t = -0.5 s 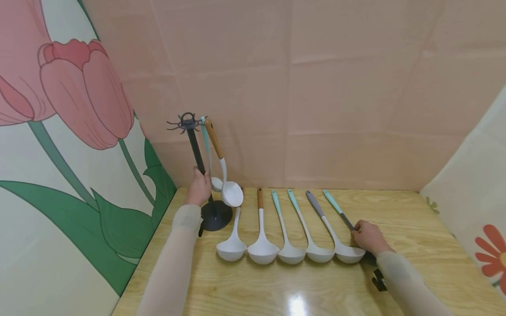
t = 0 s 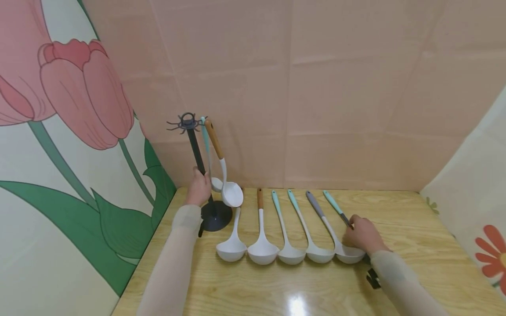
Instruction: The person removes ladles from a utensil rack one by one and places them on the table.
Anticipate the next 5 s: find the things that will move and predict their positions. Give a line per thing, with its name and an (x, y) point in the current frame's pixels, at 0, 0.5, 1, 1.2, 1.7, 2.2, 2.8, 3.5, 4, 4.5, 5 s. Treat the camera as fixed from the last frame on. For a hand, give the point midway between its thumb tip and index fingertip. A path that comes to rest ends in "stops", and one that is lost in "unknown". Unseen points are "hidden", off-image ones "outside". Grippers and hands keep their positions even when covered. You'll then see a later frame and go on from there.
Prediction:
white ladle with wooden handle: (223, 163) (223, 163) (223, 163) (223, 163) (223, 163) (222, 164) (221, 165) (219, 170) (214, 178) (210, 181) (211, 182)

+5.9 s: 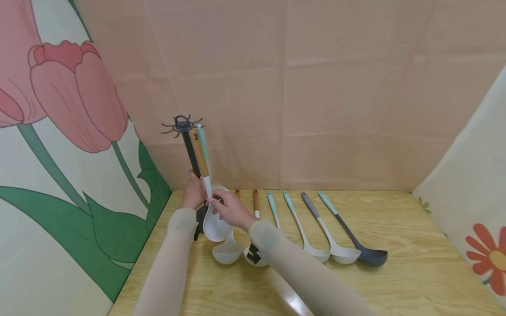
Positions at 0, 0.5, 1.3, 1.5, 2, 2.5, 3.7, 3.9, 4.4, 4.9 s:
white ladle with wooden handle: (207, 183) (208, 184) (209, 184) (210, 184) (213, 186) (220, 190) (242, 189) (245, 189) (256, 188) (270, 190)
right hand: (216, 201) (217, 201) (219, 200) (220, 201) (222, 203) (229, 205) (248, 205) (251, 204) (262, 203) (275, 205)

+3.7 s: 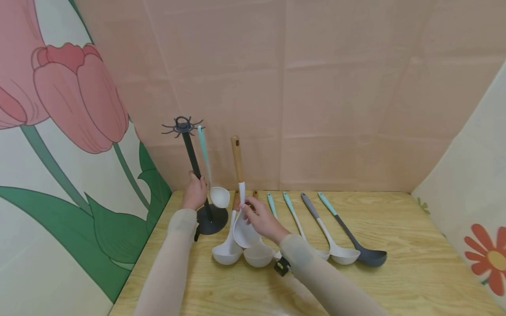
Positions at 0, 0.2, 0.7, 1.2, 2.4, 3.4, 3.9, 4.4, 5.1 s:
white ladle with wooden handle: (242, 190) (245, 189) (256, 189) (270, 190) (298, 192) (330, 189) (348, 188) (363, 190) (379, 204)
right hand: (248, 205) (251, 205) (261, 203) (274, 206) (302, 206) (335, 201) (356, 201) (374, 203) (390, 214)

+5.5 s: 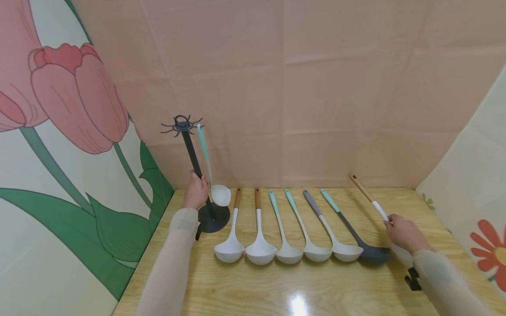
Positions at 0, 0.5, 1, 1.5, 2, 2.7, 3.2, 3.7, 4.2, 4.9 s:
white ladle with wooden handle: (381, 212) (376, 220) stops
right hand: (396, 222) (392, 230) (390, 231) (391, 229) (389, 224) (390, 226) (364, 208) (325, 197) (285, 196) (244, 194)

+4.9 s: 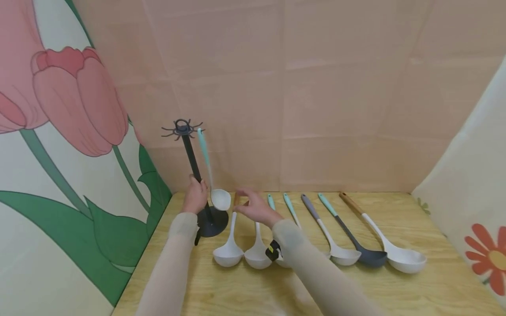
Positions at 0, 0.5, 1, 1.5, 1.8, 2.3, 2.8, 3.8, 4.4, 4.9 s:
white ladle with turquoise handle: (209, 168) (209, 168) (208, 167) (206, 168) (205, 169) (207, 174) (210, 177) (207, 181) stops
right hand: (243, 198) (231, 195) (222, 194) (218, 194) (218, 193) (216, 193) (218, 197) (215, 203) stops

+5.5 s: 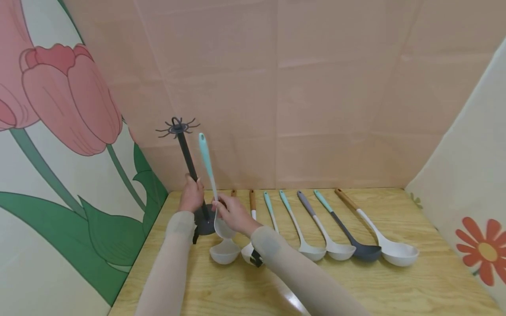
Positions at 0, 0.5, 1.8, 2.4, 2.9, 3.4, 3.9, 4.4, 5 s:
white ladle with turquoise handle: (213, 184) (224, 184) (253, 185) (270, 184) (287, 184) (308, 185) (326, 185) (343, 184) (363, 180)
right hand: (221, 204) (232, 203) (259, 203) (276, 203) (293, 202) (313, 206) (330, 204) (347, 201) (371, 196)

